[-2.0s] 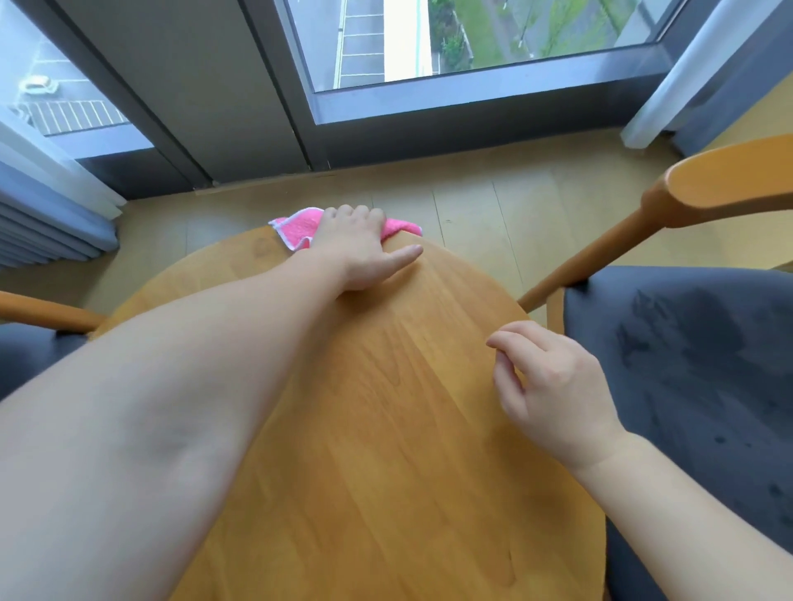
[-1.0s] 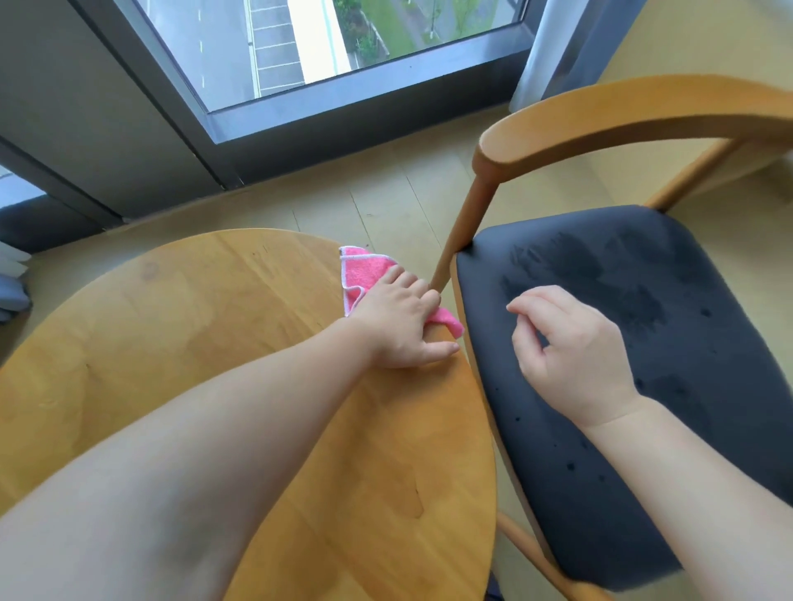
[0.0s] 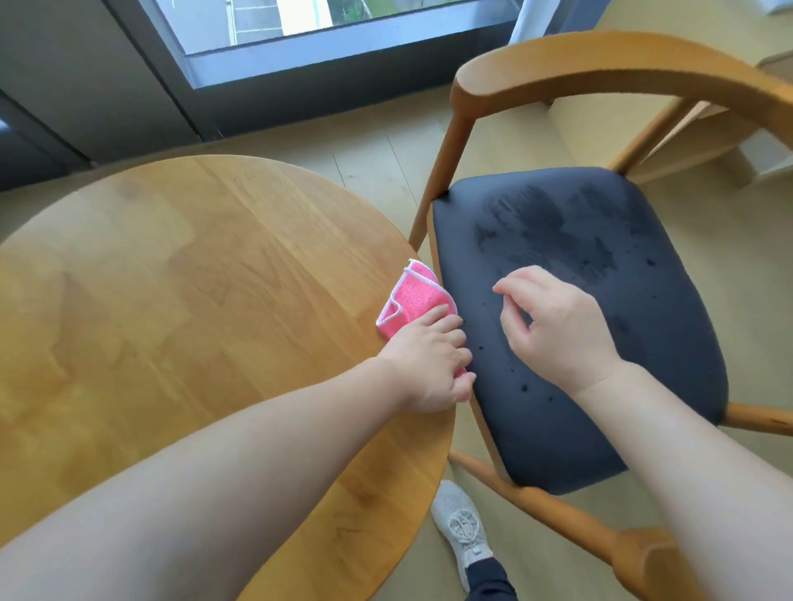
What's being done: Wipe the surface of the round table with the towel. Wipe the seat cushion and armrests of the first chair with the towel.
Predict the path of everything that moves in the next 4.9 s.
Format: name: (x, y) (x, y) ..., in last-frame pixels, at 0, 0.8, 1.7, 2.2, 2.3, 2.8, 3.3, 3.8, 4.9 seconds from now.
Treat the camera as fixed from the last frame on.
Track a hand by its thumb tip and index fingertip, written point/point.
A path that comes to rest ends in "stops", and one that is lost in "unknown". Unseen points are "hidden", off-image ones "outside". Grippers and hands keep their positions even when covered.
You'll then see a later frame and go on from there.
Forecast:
pink towel: (424, 315) (438, 379) (377, 501) (311, 572) (299, 586) outside outside outside hidden
left hand: (479, 372)/(459, 365) (424, 508)/(430, 490) outside outside outside outside outside outside unknown
right hand: (515, 295)/(502, 291) (459, 421)/(415, 360) (395, 551)/(343, 504) outside/(265, 579) outside/(247, 596) outside outside outside unknown

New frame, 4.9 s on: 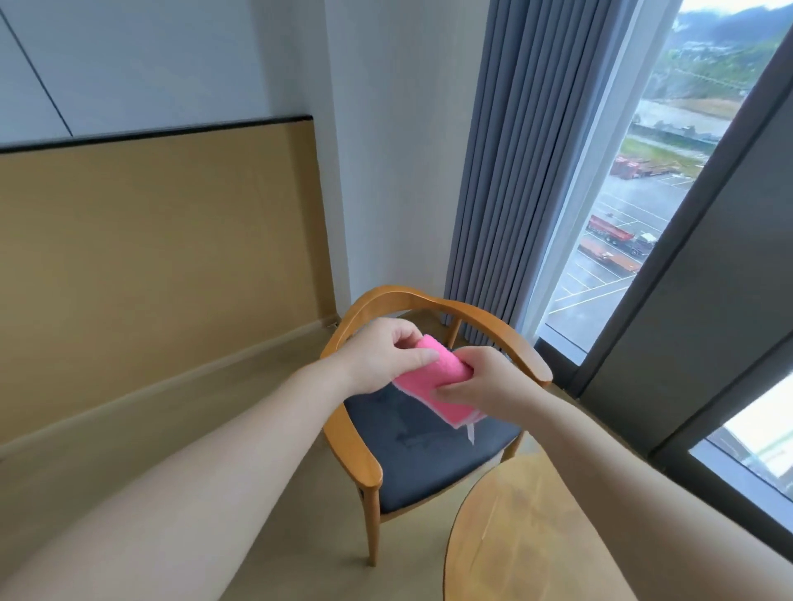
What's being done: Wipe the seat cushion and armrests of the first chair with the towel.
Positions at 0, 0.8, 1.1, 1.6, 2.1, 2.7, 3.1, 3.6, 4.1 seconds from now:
pink towel: (439, 382) (375, 320) (394, 352) (380, 378) (373, 376) (365, 380) (358, 384) (394, 366) (384, 378)
left hand: (442, 350)/(434, 358) (321, 309)/(317, 315) (328, 346)/(328, 343) (329, 359)/(327, 344) (329, 361)/(326, 346) (329, 356)/(327, 347) (329, 358)/(329, 349) stops
right hand: (428, 389)/(435, 375) (385, 317)/(383, 308) (403, 352)/(401, 346) (391, 377)/(388, 376) (377, 394)/(374, 391) (349, 385)/(351, 378) (341, 392)/(340, 384) (385, 368)/(386, 362) (371, 380)/(374, 371)

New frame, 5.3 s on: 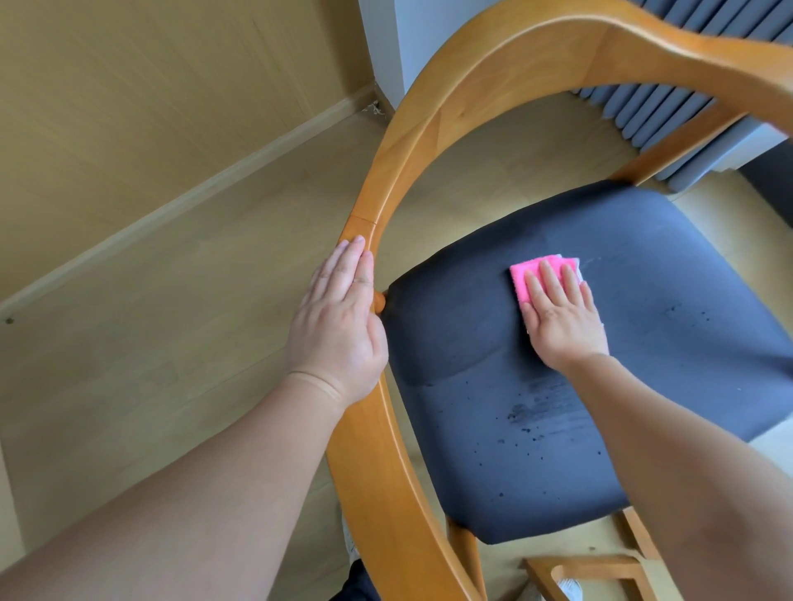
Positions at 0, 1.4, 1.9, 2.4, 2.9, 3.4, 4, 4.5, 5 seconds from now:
pink towel: (549, 290) (617, 331) (490, 422) (491, 485) (493, 487) (628, 394) (543, 500) (586, 484) (681, 451)
left hand: (369, 303)/(366, 247) (391, 315)/(389, 342) (388, 315)/(384, 339) (391, 310)/(390, 336) (443, 433)/(432, 440) (446, 426)/(436, 434) (453, 422)/(437, 431) (535, 419)/(535, 429) (586, 402)/(589, 415)
right hand: (531, 300)/(534, 274) (598, 343)/(603, 313) (463, 449)/(458, 411) (485, 520)/(456, 481) (476, 522)/(458, 475) (602, 398)/(612, 368) (511, 513)/(528, 474) (553, 473)/(588, 454) (645, 437)/(683, 427)

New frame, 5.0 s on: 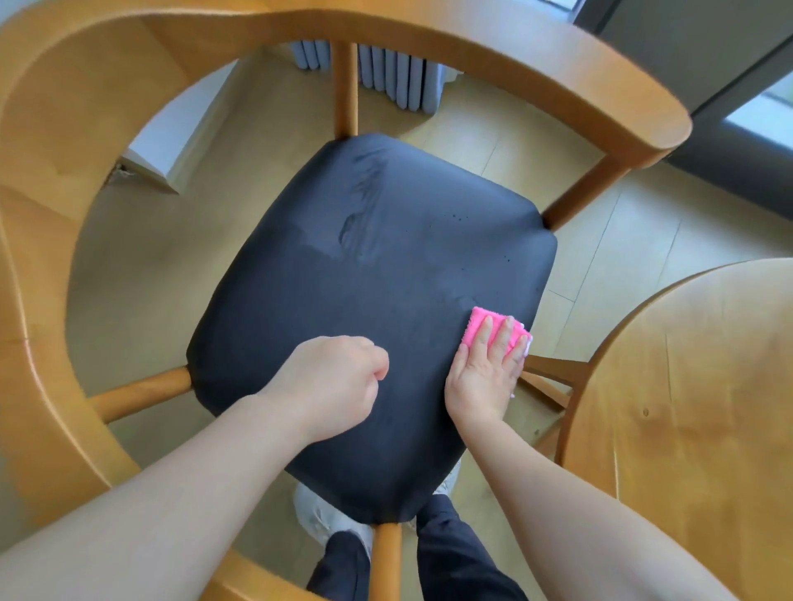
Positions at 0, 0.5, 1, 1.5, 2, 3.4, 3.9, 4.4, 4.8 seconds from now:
pink towel: (497, 337) (504, 316) (537, 238) (465, 302) (427, 320) (364, 276) (373, 244) (414, 155) (338, 220)
left hand: (367, 364)/(383, 370) (342, 339)/(364, 341) (353, 292)/(374, 297) (321, 305)/(343, 310) (296, 306)/(319, 313) (249, 299)/(268, 304) (254, 276)/(256, 290) (244, 285)/(244, 300) (219, 290)/(198, 312)
right hand: (468, 344)/(491, 316) (478, 324)/(502, 297) (521, 243)/(532, 217) (436, 317)/(443, 282) (403, 339)/(401, 310) (340, 303)/(339, 270) (352, 266)/(346, 240) (391, 160)/(396, 137) (315, 246)/(309, 212)

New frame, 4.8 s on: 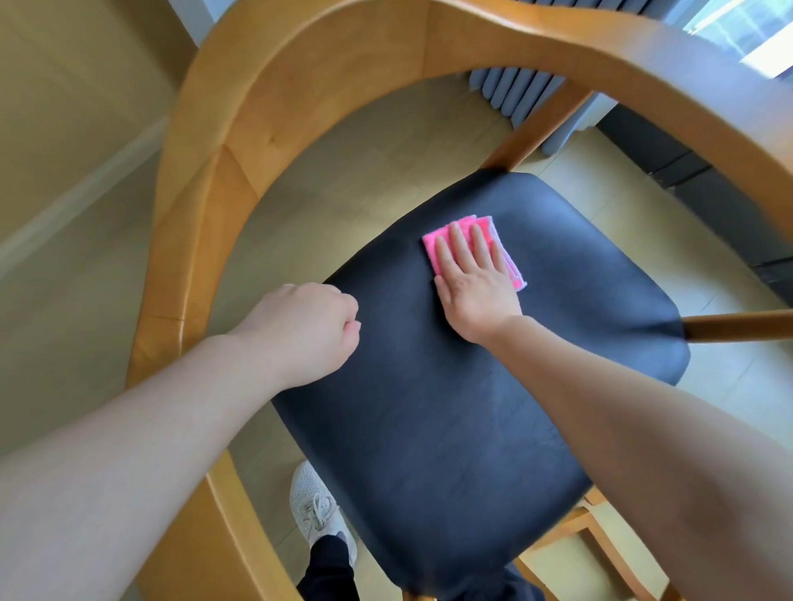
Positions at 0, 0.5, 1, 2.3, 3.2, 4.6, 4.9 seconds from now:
pink towel: (472, 258) (411, 228) (547, 208) (458, 389) (500, 455) outside hidden
left hand: (356, 309)/(332, 330) (352, 292)/(328, 314) (356, 289)/(331, 311) (360, 332)/(328, 344) (390, 422)/(351, 446) outside unknown
right hand: (440, 277)/(442, 237) (375, 236)/(380, 233) (522, 219)/(529, 184) (443, 421)/(430, 382) (473, 476)/(467, 434) outside unknown

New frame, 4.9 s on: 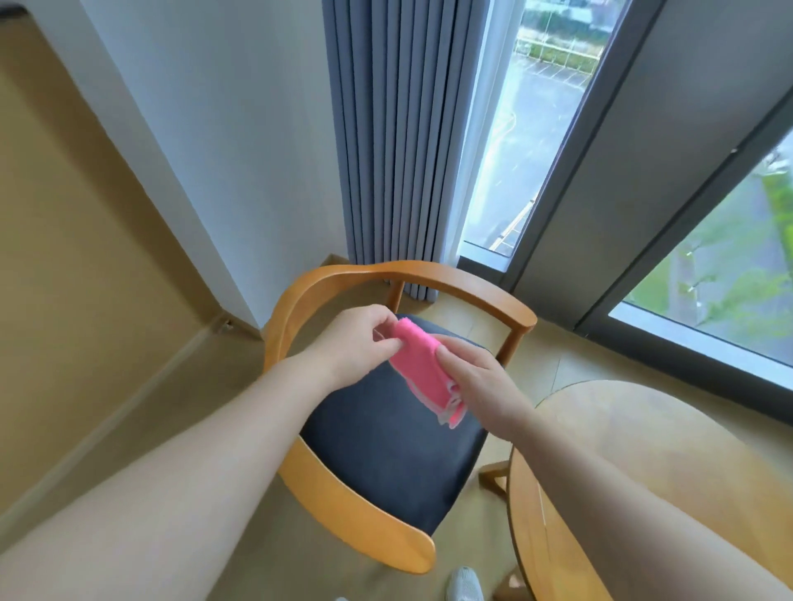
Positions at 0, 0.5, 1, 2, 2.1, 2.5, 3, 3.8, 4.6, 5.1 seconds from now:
pink towel: (426, 369) (380, 463) (406, 549) (381, 556) (378, 552) (351, 534) (320, 510) (292, 477) (264, 424) (269, 419)
left hand: (406, 338)/(407, 335) (365, 418)/(363, 420) (376, 557)/(371, 556) (332, 587)/(344, 580) (327, 592)/(339, 584) (296, 589)/(305, 574) (252, 578)/(261, 563) (206, 484)/(218, 475) (208, 479)/(216, 467) (219, 457)/(227, 448)
right hand: (429, 345)/(413, 337) (394, 427)/(341, 411) (420, 502)/(409, 516) (373, 570)/(395, 517) (367, 570)/(391, 522) (338, 553)/(358, 490) (295, 529)/(329, 455) (268, 487)/(312, 426) (245, 412)/(283, 373) (286, 424)/(245, 441)

